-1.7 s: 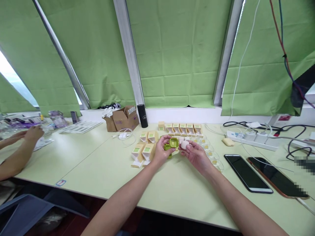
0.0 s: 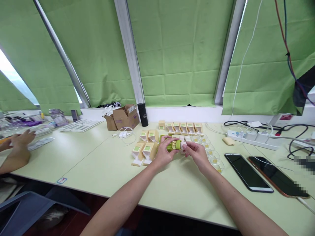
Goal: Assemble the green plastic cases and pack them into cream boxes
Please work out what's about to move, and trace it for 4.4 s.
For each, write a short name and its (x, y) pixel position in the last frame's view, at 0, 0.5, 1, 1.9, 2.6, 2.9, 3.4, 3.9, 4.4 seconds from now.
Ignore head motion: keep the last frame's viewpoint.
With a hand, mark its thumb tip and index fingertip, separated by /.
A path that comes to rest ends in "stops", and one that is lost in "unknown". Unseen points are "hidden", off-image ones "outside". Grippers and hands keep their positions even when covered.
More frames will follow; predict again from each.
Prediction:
left hand: (178, 150)/(179, 140) (180, 151)/(180, 141) (182, 150)/(181, 140) (179, 146)/(179, 135) (181, 146)/(181, 137) (181, 147)/(182, 138) (182, 145)/(182, 138) (182, 146)/(181, 138) (184, 148)/(183, 138)

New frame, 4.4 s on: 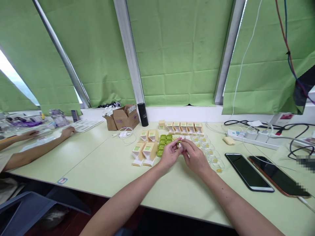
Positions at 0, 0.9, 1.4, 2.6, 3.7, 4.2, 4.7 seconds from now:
green plastic case: (179, 145) (179, 144) (181, 143) (181, 145) (178, 142) (171, 141) (169, 137)
small white rounded insert: hidden hidden (181, 144) hidden hidden (174, 138) (172, 136)
left hand: (185, 148)/(183, 138) (184, 148)/(183, 138) (184, 148)/(181, 137) (181, 150)/(183, 139) (181, 145)/(179, 142) (171, 136)/(174, 140) (167, 133)/(171, 138)
right hand: (185, 149)/(178, 142) (185, 149)/(178, 143) (185, 149)/(181, 140) (187, 139)/(185, 143) (189, 141)/(186, 147) (199, 145)/(197, 147) (222, 168)/(218, 168)

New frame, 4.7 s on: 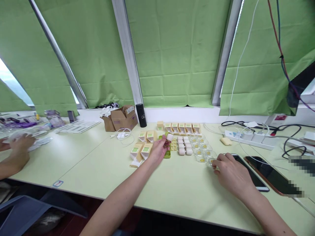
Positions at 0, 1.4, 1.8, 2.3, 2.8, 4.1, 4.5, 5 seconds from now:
green plastic case: (167, 138) (165, 138) (165, 138) (166, 139) (166, 139) (172, 141) stops
small white rounded insert: (170, 137) (168, 136) (168, 136) (169, 136) (169, 137) (175, 142) hidden hidden
clear plastic container with yellow label: (214, 165) (180, 143) (181, 146) (179, 146) (177, 145) stops
left hand: (165, 135)/(169, 139) (164, 134)/(167, 139) (163, 134)/(166, 139) (164, 135)/(167, 140) (165, 135)/(168, 140) (172, 139)/(172, 143) (174, 140)/(173, 143) (174, 142)/(174, 145)
right hand: (219, 168)/(215, 169) (183, 139)/(178, 138) (184, 141)/(182, 142) (185, 142)/(181, 141) (179, 147)/(180, 138) (179, 146)/(180, 142) (179, 146)/(179, 141) (177, 148)/(179, 143)

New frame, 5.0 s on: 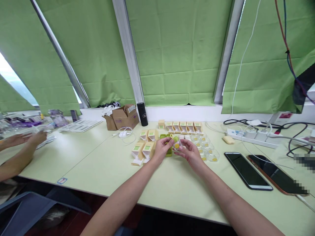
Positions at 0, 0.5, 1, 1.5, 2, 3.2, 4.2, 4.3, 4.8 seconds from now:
green plastic case: (175, 140) (176, 142) (176, 142) (178, 140) (179, 140) (184, 140) (179, 142) stops
clear plastic container with yellow label: (177, 146) (176, 147) (176, 146) (178, 144) (179, 143) (184, 142) (180, 144) stops
left hand: (176, 140)/(175, 143) (177, 142)/(176, 141) (176, 141)/(176, 139) (177, 143)/(176, 137) (179, 145)/(177, 137) (173, 141)/(174, 140) (180, 148)/(176, 135) (180, 148)/(177, 136) (180, 150)/(179, 140)
right hand: (179, 146)/(180, 141) (176, 149)/(178, 141) (176, 148)/(180, 139) (179, 145)/(182, 137) (179, 144)/(181, 138) (187, 140)/(186, 139) (179, 147)/(187, 134) (179, 148)/(187, 135) (186, 142)/(189, 135)

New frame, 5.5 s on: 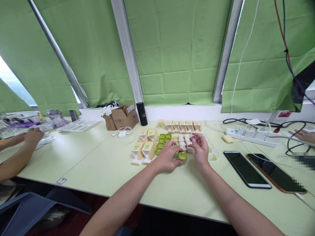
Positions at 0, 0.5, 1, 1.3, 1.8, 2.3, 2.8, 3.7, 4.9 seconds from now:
cream box with green label: (168, 125) (168, 125) (168, 125) (168, 125) (168, 125) (169, 120) (183, 123) (186, 134) (165, 132)
left hand: (183, 165)/(186, 154) (181, 160)/(183, 149) (170, 136)/(173, 134) (172, 135)/(171, 136) (169, 133)/(169, 133) (165, 130)/(169, 126) (169, 149)/(176, 140) (177, 142)/(177, 128) (170, 140)/(162, 129)
right hand: (192, 138)/(193, 135) (192, 138)/(193, 135) (192, 138)/(191, 136) (191, 138)/(191, 136) (191, 138)/(190, 137) (191, 138)/(189, 137) (187, 134)/(189, 133) (186, 142)/(186, 134) (188, 144)/(185, 136)

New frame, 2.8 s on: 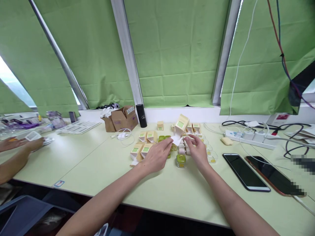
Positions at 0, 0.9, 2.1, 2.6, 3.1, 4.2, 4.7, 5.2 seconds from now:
cream box with green label: (181, 126) (184, 137) (163, 136) (173, 138) (172, 139) (175, 142) stops
left hand: (168, 152)/(175, 143) (176, 144)/(176, 130) (169, 143)/(162, 132) (170, 141)/(165, 134) (170, 141)/(168, 136) (176, 148)/(174, 138) stops
right hand: (186, 136)/(188, 135) (185, 145)/(185, 136) (187, 146)/(184, 138) (184, 147)/(183, 137) (183, 147)/(179, 138) (185, 145)/(180, 139) (183, 146)/(179, 138) (181, 147)/(179, 139)

